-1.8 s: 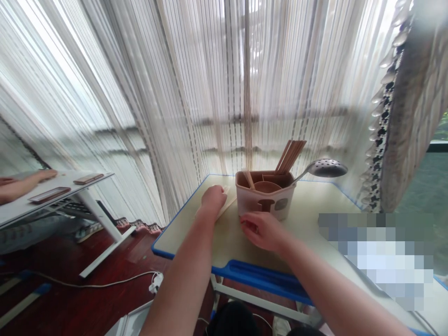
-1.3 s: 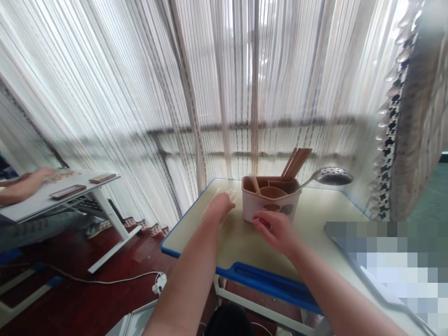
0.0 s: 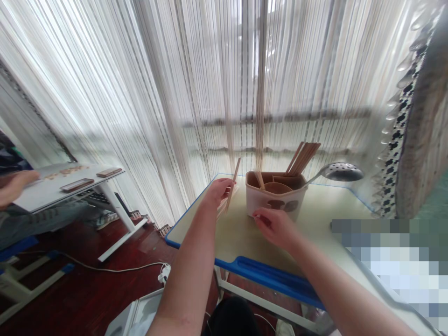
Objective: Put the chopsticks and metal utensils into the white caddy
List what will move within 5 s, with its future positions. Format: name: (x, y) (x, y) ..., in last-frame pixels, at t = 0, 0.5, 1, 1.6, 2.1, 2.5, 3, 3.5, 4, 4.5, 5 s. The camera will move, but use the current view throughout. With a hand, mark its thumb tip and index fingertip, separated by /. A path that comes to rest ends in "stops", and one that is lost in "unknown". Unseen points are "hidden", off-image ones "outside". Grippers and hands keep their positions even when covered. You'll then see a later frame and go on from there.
light wooden chopstick: (233, 184) (235, 185) (241, 188) (251, 184) (252, 191) (257, 181) (269, 161) (262, 165) (259, 166) stops
left hand: (234, 185)/(235, 184) (237, 184)/(237, 183) (242, 184)/(241, 182) (254, 188)/(253, 184) (255, 190)/(255, 186) (255, 176)/(256, 172) (273, 154)/(269, 155) (266, 162)/(266, 163) (263, 163)/(260, 164) (258, 157)/(260, 159) (260, 160)/(259, 162)
right hand: (258, 220)/(253, 219) (258, 222)/(254, 222) (251, 217)/(249, 219) (252, 218)/(252, 224) (253, 221)/(256, 230) (268, 208)/(268, 211) (285, 191)/(283, 180) (271, 197)/(272, 184) (268, 200)/(270, 183) (268, 201)/(267, 186) (267, 200)/(266, 187)

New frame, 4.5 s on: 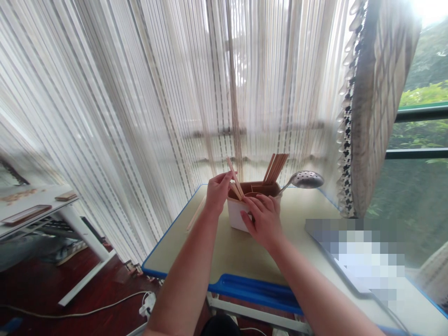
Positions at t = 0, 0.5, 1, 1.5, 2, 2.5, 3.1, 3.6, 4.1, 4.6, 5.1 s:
light wooden chopstick: (236, 181) (235, 181) (236, 186) (237, 187) (236, 187) (237, 188) (235, 190) hidden hidden hidden hidden
left hand: (232, 172)/(236, 172) (234, 174)/(234, 175) (234, 175)/(235, 174) (234, 175)/(236, 175) (234, 177)/(232, 178) (233, 178)/(232, 178) (224, 173)/(226, 178) (207, 202)/(204, 198) (205, 223)/(204, 222) (208, 224)/(206, 222) (209, 225)/(205, 222)
right hand: (245, 212)/(243, 198) (244, 212)/(244, 199) (243, 208)/(242, 195) (244, 209)/(243, 196) (244, 209)/(244, 196) (244, 210)/(244, 198) (245, 210)/(244, 198) (231, 241)/(222, 233) (230, 241)/(224, 237) (231, 241)/(226, 238) (233, 239)/(229, 240)

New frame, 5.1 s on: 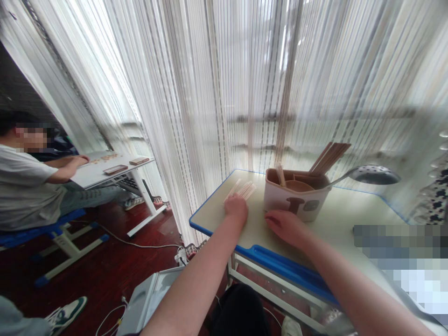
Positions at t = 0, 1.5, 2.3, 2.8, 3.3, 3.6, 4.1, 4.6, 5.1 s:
light wooden chopstick: (247, 194) (245, 188) (246, 189) (248, 191) (241, 191) (248, 188) (280, 159) (281, 162) (280, 168)
left hand: (244, 204)/(240, 200) (238, 196)/(238, 190) (240, 194)/(239, 193) (240, 187)/(237, 184) (227, 181)/(226, 180) (236, 177)/(238, 176) (276, 147)/(276, 146) (284, 152)/(283, 151) (282, 157)/(280, 158)
right hand: (269, 220)/(265, 220) (269, 218)/(265, 218) (268, 219)/(264, 220) (268, 216)/(263, 215) (268, 208)/(262, 203) (277, 206)/(271, 201) (303, 194)/(302, 180) (292, 198)/(293, 182) (288, 196)/(288, 184)

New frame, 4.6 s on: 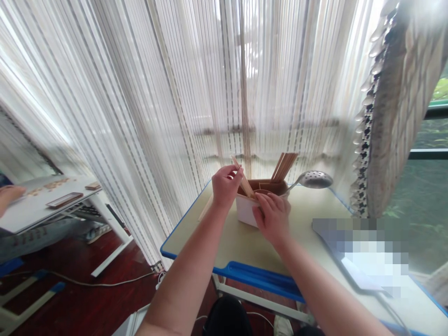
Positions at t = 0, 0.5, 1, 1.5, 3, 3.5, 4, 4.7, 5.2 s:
light wooden chopstick: (243, 177) (244, 182) (246, 186) (245, 187) hidden hidden hidden hidden hidden
light wooden chopstick: hidden hidden hidden hidden hidden hidden (216, 199) (233, 211) (233, 201)
left hand: (242, 169)/(242, 167) (243, 173)/(242, 173) (242, 168)/(241, 169) (241, 173)/(241, 172) (214, 217)/(216, 216) (213, 219)/(216, 218) (207, 215)/(209, 212) (217, 212)/(218, 210) (210, 205)/(200, 196)
right hand: (257, 209)/(256, 194) (253, 208)/(253, 196) (254, 208)/(254, 198) (252, 208)/(253, 197) (244, 226)/(239, 218) (249, 224)/(245, 218) (249, 222)/(246, 216) (258, 215)/(258, 203) (267, 198)/(265, 195)

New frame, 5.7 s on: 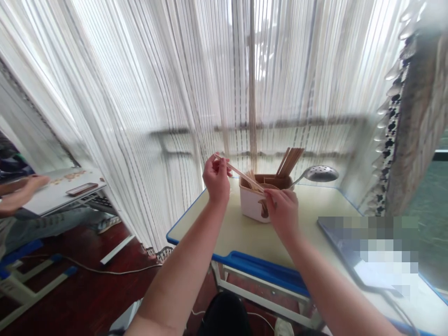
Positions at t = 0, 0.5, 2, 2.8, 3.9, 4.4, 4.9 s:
light wooden chopstick: (244, 175) (249, 170) (223, 160) (241, 182) stops
left hand: (223, 158)/(219, 153) (242, 149)/(238, 142) (207, 147)/(202, 141) (242, 173)/(240, 166) (221, 203)/(219, 200) (220, 213)/(219, 213) (218, 213)/(220, 212)
right hand: (268, 195)/(265, 191) (263, 204)/(263, 190) (265, 207)/(265, 205) (262, 208)/(264, 203) (248, 230)/(243, 224) (251, 226)/(247, 221) (255, 224)/(251, 219)

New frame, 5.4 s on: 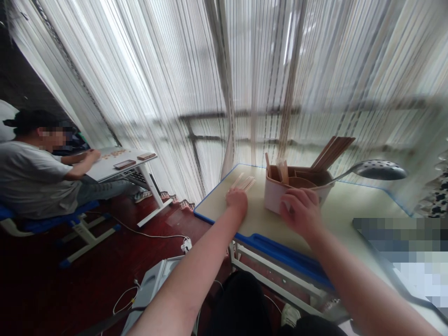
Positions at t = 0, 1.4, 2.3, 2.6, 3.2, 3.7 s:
light wooden chopstick: (247, 185) (241, 185) (240, 136) (252, 121) (266, 137) (267, 145)
left hand: (241, 194)/(241, 193) (233, 185)/(235, 187) (225, 129)/(217, 111) (252, 115)/(252, 117) (267, 127)/(267, 129) (265, 129)/(262, 130)
right hand: (283, 203)/(280, 199) (284, 202)/(282, 198) (260, 156)/(258, 156) (266, 144)/(263, 144) (270, 148)/(267, 151) (270, 152)/(269, 154)

